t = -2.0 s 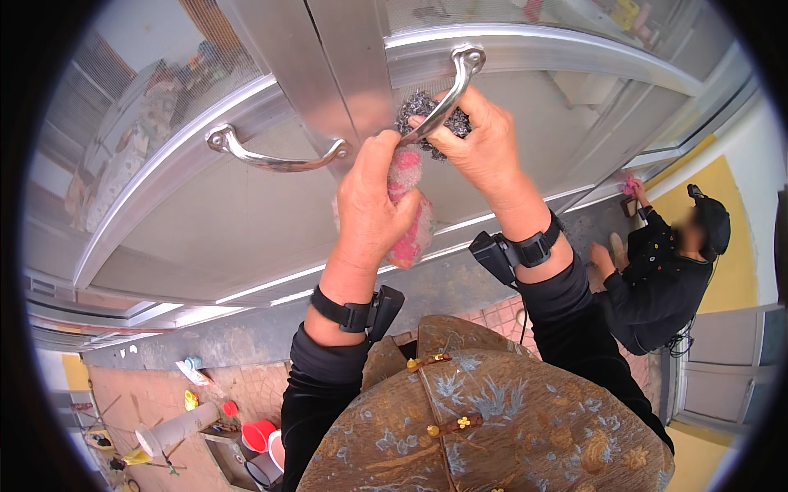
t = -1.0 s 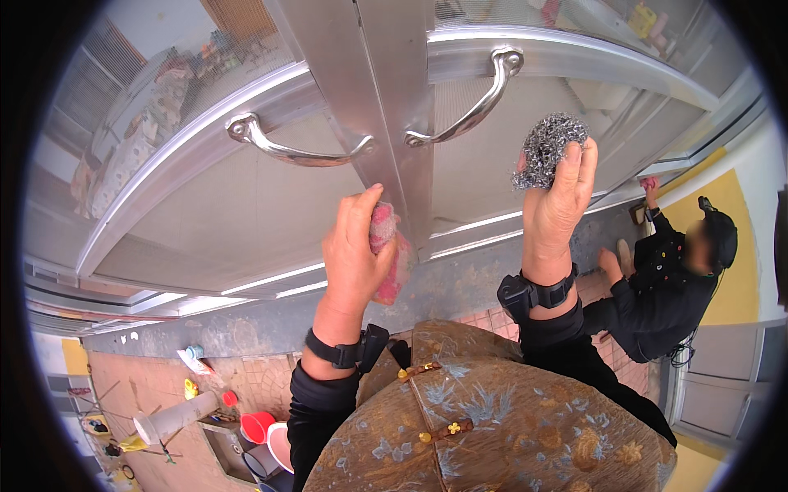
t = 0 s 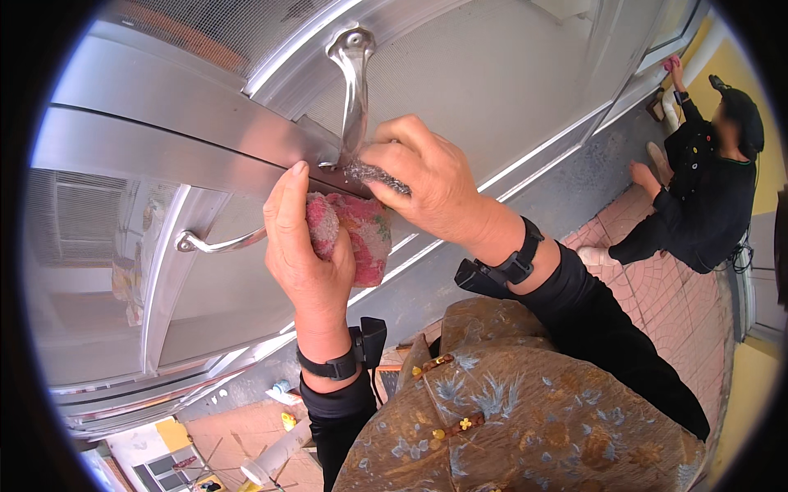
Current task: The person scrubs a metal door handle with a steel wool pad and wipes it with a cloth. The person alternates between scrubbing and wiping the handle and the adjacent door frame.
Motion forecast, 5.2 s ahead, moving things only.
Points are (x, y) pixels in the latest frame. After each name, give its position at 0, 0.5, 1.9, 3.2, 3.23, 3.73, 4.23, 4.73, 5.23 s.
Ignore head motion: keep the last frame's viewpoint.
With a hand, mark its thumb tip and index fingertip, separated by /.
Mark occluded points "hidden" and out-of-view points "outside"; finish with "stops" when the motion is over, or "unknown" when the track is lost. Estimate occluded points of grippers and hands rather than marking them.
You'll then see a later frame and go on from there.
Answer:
steel wool pad: (373, 176) (350, 170) (359, 171) (383, 128) (380, 125) (376, 140) (381, 154) (395, 135) (395, 142)
pink floral cloth: (352, 235) (365, 243) (370, 252) (375, 246) (377, 245) (380, 224) stops
left hand: (329, 220)/(306, 162) (326, 231)/(304, 145) (327, 238)/(284, 162) (357, 219)/(321, 191) (363, 222)/(325, 190) (379, 203)/(319, 164) (380, 201)/(328, 156) (370, 204)/(338, 157) (374, 200)/(338, 153)
right hand: (377, 181)/(380, 164) (366, 189)/(360, 177) (366, 189)/(376, 185) (371, 137)/(363, 108) (371, 137)/(364, 106) (388, 158)/(356, 135) (377, 150)/(358, 140) (391, 130)/(372, 117) (388, 133)/(363, 130)

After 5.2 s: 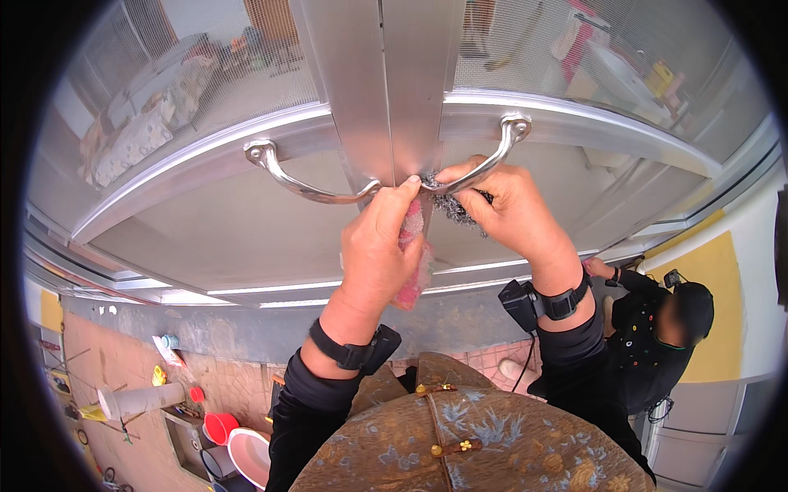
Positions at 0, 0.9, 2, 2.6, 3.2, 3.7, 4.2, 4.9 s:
steel wool pad: (461, 200) (471, 196) (465, 211) (463, 225) (423, 210) (413, 271) (418, 276) (416, 279)
pink floral cloth: (414, 255) (413, 254) (413, 256) (396, 293) (300, 351) (351, 292) (359, 276) (369, 271)
left hand: (409, 232)/(416, 179) (408, 236)/(418, 181) (408, 234)/(415, 179) (396, 265)/(410, 209) (295, 329)/(303, 303) (330, 268)/(369, 234) (356, 220)/(424, 178) (362, 213)/(432, 182)
right hand: (460, 190)/(444, 176) (471, 186)/(465, 166) (466, 201)/(463, 189) (466, 221)/(466, 213) (419, 222)/(418, 207) (408, 274)/(416, 264) (413, 278)/(424, 277) (409, 264)/(422, 267)

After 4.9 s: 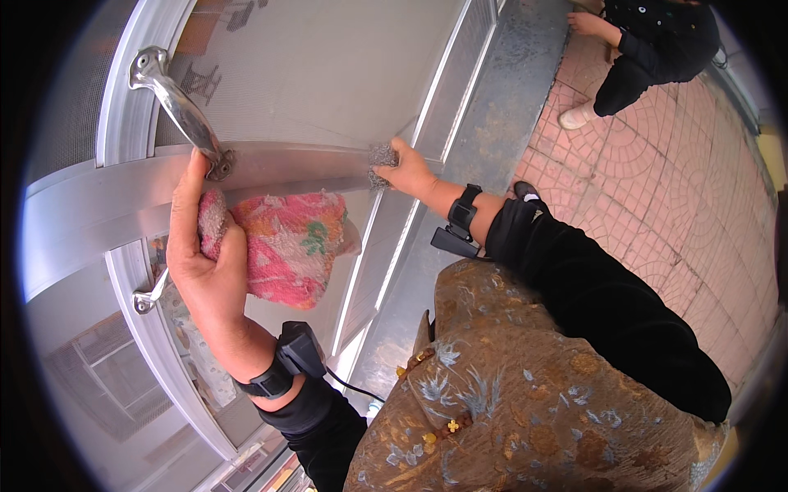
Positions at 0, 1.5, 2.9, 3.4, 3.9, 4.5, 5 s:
steel wool pad: (384, 165) (321, 184) (265, 191) (244, 180) (237, 149) (256, 183) (293, 113)
pink floral cloth: (281, 245) (281, 273) (275, 255) (282, 258) (288, 249) (288, 253) (291, 245)
right hand: (362, 167)/(376, 152) (307, 182)/(313, 165) (282, 202)/(272, 196) (257, 202)/(253, 196) (257, 151)/(244, 141) (276, 185)/(273, 183) (296, 122)/(282, 107)

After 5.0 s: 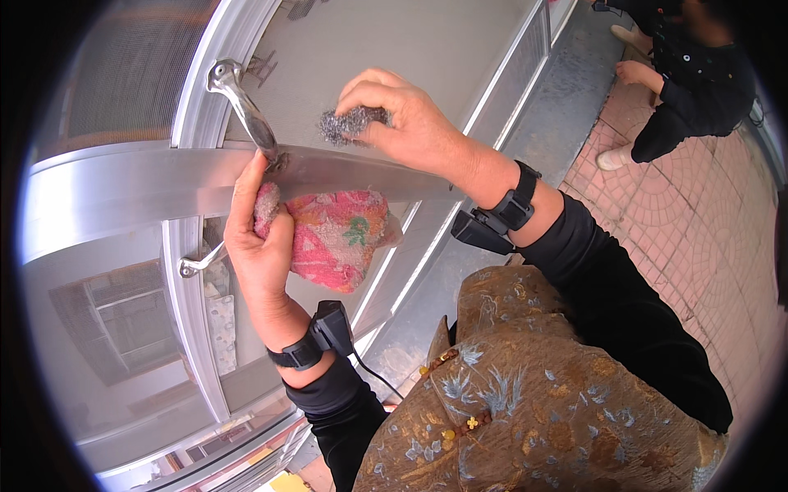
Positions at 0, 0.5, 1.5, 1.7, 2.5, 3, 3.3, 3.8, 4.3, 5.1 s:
steel wool pad: (351, 124) (317, 151) (306, 151) (286, 183) (305, 176) (272, 173) (297, 169) (271, 170) (296, 186) (269, 175)
pink floral cloth: (330, 235) (322, 237) (315, 238) (313, 240) (311, 239) (316, 239) stops
left hand: (276, 210)/(260, 153) (272, 221)/(255, 165) (272, 232)/(253, 172) (273, 233)/(251, 174) (269, 232)/(247, 180) (269, 228)/(246, 178) (266, 227)/(243, 178) (268, 224)/(244, 177) stops
right hand: (352, 132)/(342, 117) (317, 164)/(312, 154) (315, 160)/(307, 144) (299, 193)/(272, 164) (309, 184)/(285, 156) (287, 162)/(275, 158) (291, 178)/(286, 154) (283, 163)/(278, 158) (307, 189)/(293, 173) (286, 168)/(270, 156)

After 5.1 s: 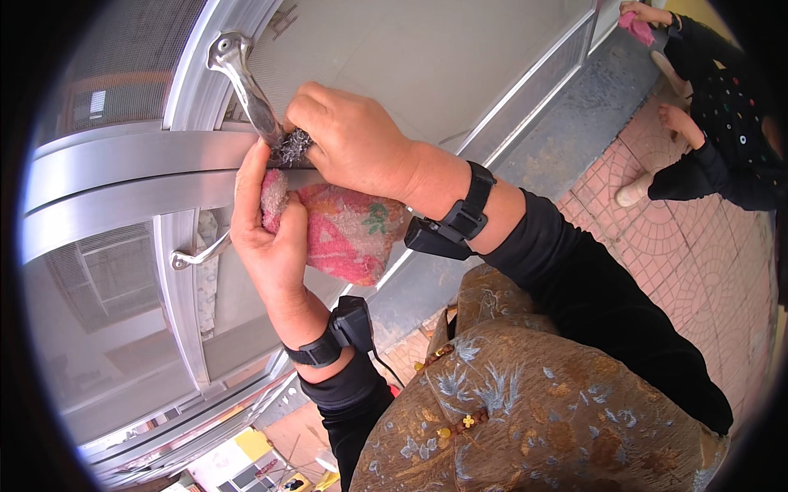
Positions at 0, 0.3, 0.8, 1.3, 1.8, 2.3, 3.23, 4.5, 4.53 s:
steel wool pad: (292, 148) (343, 132) (320, 133) (298, 149) (289, 154) (374, 122) (287, 265) (220, 177) (222, 172)
pink floral cloth: (341, 229) (342, 227) (342, 227) (335, 229) (331, 228) (335, 232) (347, 287) (293, 179) (296, 174)
left hand: (288, 202)/(265, 144) (284, 204)/(261, 149) (281, 200)/(261, 149) (279, 206)/(258, 157) (276, 203)/(256, 157) (275, 210)/(244, 168) (303, 268)/(293, 257) (224, 151)/(248, 145) (225, 155)/(249, 136)
right hand: (312, 141)/(296, 126) (346, 128)/(332, 119) (309, 137)/(313, 117) (315, 147)/(317, 144) (308, 148)/(302, 147) (350, 110)/(356, 91) (364, 310)/(323, 278) (295, 171)/(277, 163) (307, 170)/(291, 163)

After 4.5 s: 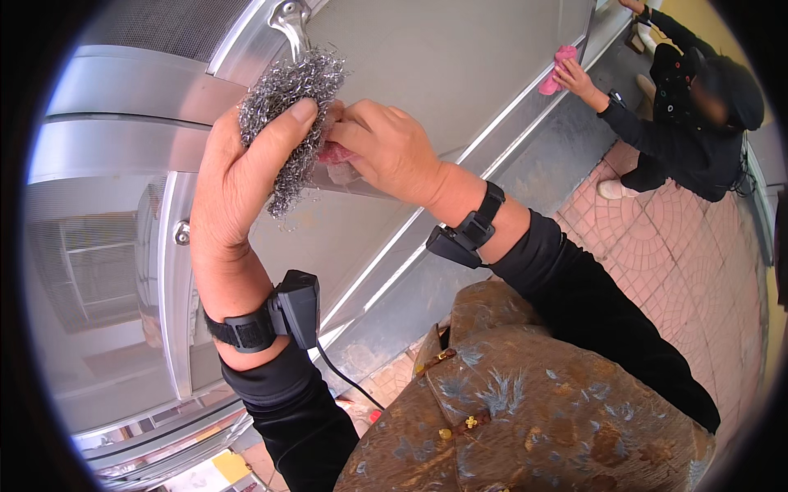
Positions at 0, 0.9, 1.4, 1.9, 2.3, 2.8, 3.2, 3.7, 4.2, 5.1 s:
steel wool pad: (289, 121) (300, 114) (352, 101) (345, 103) (338, 105) (330, 104) (326, 106) (323, 112) (305, 116) (302, 115)
pink floral cloth: (336, 157) (398, 174) (383, 153) (363, 148) (438, 173) (407, 157) (371, 138) (409, 158) (402, 166) (380, 163)
left hand: (308, 97)/(321, 96) (323, 95)/(345, 73) (374, 90)/(385, 71) (371, 90)/(380, 72) (368, 90)/(371, 68) (357, 85)/(363, 66) (353, 91)/(357, 68) (352, 95)/(350, 71) (333, 102)/(321, 71) (329, 101)/(316, 67)
right hand: (346, 156)/(335, 144) (403, 175)/(403, 163) (392, 155)/(402, 146) (371, 147)/(389, 124) (434, 171)/(442, 158) (418, 158)/(420, 145) (384, 156)/(395, 131) (411, 163)/(413, 147) (411, 169)/(414, 154) (391, 173)/(391, 162)

